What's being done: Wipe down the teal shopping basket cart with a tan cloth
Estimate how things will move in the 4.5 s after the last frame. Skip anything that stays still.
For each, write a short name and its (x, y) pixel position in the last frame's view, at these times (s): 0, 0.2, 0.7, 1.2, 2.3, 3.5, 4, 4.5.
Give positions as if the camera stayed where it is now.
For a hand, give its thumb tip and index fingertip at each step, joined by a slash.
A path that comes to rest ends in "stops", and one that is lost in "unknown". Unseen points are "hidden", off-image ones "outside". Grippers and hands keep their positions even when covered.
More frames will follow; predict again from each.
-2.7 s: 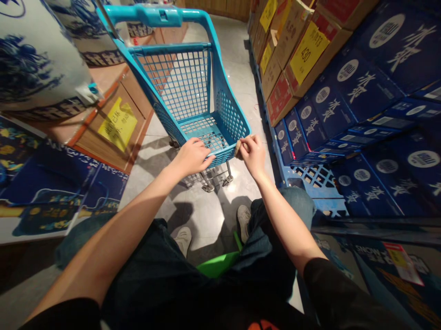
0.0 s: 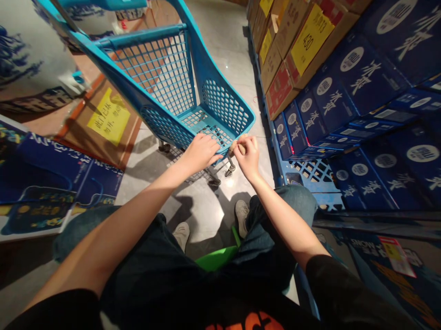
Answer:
teal shopping basket cart: (172, 90) (167, 89) (164, 90) (163, 89) (159, 91) (147, 91) (143, 97) (142, 105)
tan cloth: (234, 147) (235, 145) (233, 148) (231, 147) (231, 148) (232, 144) (244, 142) (251, 136)
left hand: (220, 156)/(216, 154) (218, 157)/(215, 154) (215, 156)/(215, 155) (211, 152)/(213, 142) (217, 151)/(215, 139) (198, 129)/(201, 128) (209, 135)/(215, 129) (205, 133)/(196, 136)
right hand: (236, 145)/(236, 146) (237, 143)/(237, 144) (235, 144)/(234, 146) (233, 145)/(233, 146) (231, 146)/(231, 147) (234, 141)/(236, 143) (245, 138)/(247, 141) (246, 133)/(250, 127)

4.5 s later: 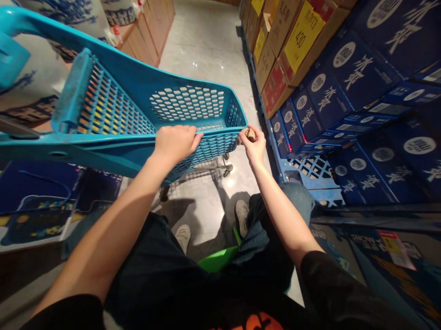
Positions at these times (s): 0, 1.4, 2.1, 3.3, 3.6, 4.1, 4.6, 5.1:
teal shopping basket cart: (134, 110) (131, 118) (133, 116) (132, 116) (126, 115) (126, 114) (129, 119) (129, 120)
tan cloth: (247, 136) (242, 139) (243, 139) (235, 140) (234, 137) (229, 131) (215, 137) (219, 138)
left hand: (200, 135)/(192, 138) (209, 140)/(203, 141) (207, 139)/(201, 141) (207, 137)/(201, 139) (198, 138)/(200, 130) (182, 136)/(178, 139) (188, 138)/(186, 141) (186, 140)/(182, 144)
right hand: (241, 133)/(246, 127) (242, 133)/(243, 133) (242, 132)/(242, 133) (234, 136)/(233, 136) (234, 132)/(235, 132) (228, 128)/(228, 127) (214, 132)/(214, 134) (220, 138)/(216, 136)

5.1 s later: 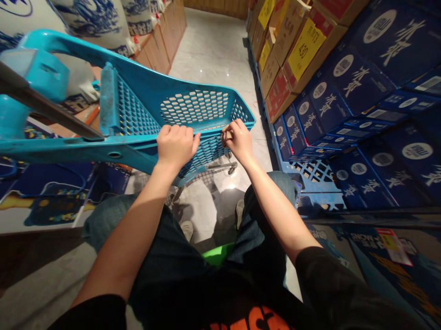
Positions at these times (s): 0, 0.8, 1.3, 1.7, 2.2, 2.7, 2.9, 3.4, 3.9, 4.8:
tan cloth: (226, 137) (229, 137) (229, 137) (239, 136) (246, 134) (254, 127) (255, 128) (251, 133) (231, 131) (227, 131)
right hand: (227, 136)/(223, 134) (233, 135)/(230, 134) (232, 136)/(230, 135) (244, 128)/(244, 128) (247, 134)/(251, 125) (251, 126)/(256, 120) (255, 126)/(255, 122) (254, 129)/(258, 130) (236, 135)/(239, 130) (227, 140)/(225, 128)

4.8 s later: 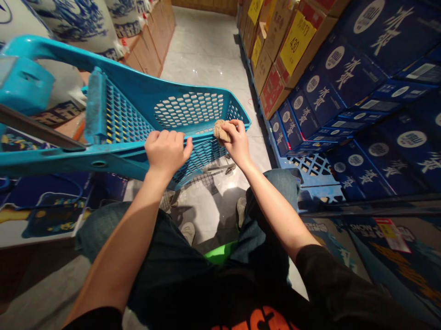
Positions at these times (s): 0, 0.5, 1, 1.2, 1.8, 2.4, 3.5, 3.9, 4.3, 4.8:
teal shopping basket cart: (142, 120) (143, 122) (144, 121) (143, 121) (143, 122) (145, 122) (152, 124) (157, 124) stops
tan cloth: (222, 130) (217, 134) (222, 130) (230, 129) (218, 132) (215, 134) (225, 129) (220, 130) (213, 132) (224, 128)
left hand: (188, 141)/(184, 144) (191, 142)/(188, 145) (191, 142)/(188, 145) (191, 141)/(187, 146) (192, 142)/(190, 145) (194, 142)/(193, 145) (200, 140)/(201, 140) (202, 139)/(202, 139) (203, 139)/(203, 139) (194, 145)/(192, 140)
right hand: (223, 139)/(219, 128) (218, 143)/(213, 131) (224, 140)/(219, 130) (230, 137)/(225, 127) (222, 142)/(215, 131) (217, 143)/(212, 133) (224, 136)/(220, 126) (221, 137)/(216, 127) (217, 140)/(211, 129) (225, 133)/(220, 125)

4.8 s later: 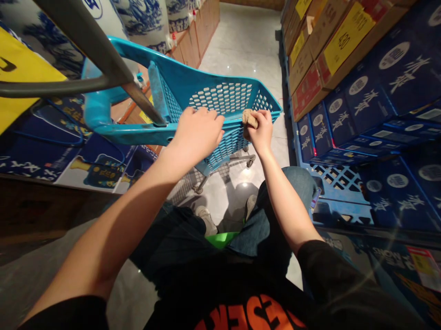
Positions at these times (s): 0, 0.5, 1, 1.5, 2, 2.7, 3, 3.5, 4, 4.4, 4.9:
tan cloth: (249, 120) (228, 124) (233, 120) (226, 121) (248, 115) (239, 118) (237, 120) (234, 119) (235, 119) (242, 118) (235, 121)
left hand: (221, 130)/(219, 126) (208, 128)/(200, 129) (215, 124)/(210, 124) (215, 124)/(210, 125) (221, 121)/(213, 122) (217, 123)/(210, 124) stops
right hand: (250, 126)/(247, 117) (229, 133)/(226, 120) (234, 129)/(231, 116) (228, 130)/(224, 117) (246, 123)/(244, 111) (241, 127)/(237, 113) (240, 130)/(236, 115) (237, 130)/(234, 115) (238, 130)/(234, 115) (242, 128)/(241, 114) (235, 129)/(233, 115)

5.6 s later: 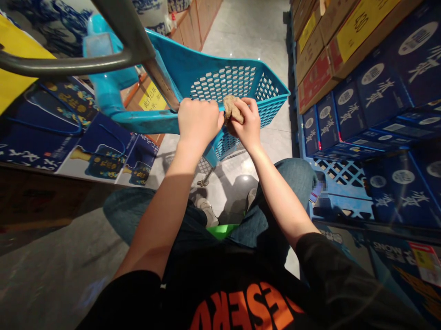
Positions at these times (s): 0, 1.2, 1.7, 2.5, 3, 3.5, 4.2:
tan cloth: (232, 109) (253, 109) (254, 108) (239, 109) (241, 109) (237, 109) (251, 108)
right hand: (234, 120)/(229, 105) (252, 114)/(251, 101) (253, 115)/(252, 102) (241, 120)/(238, 105) (242, 118)/(239, 105) (240, 122)/(235, 106) (251, 117)/(250, 101)

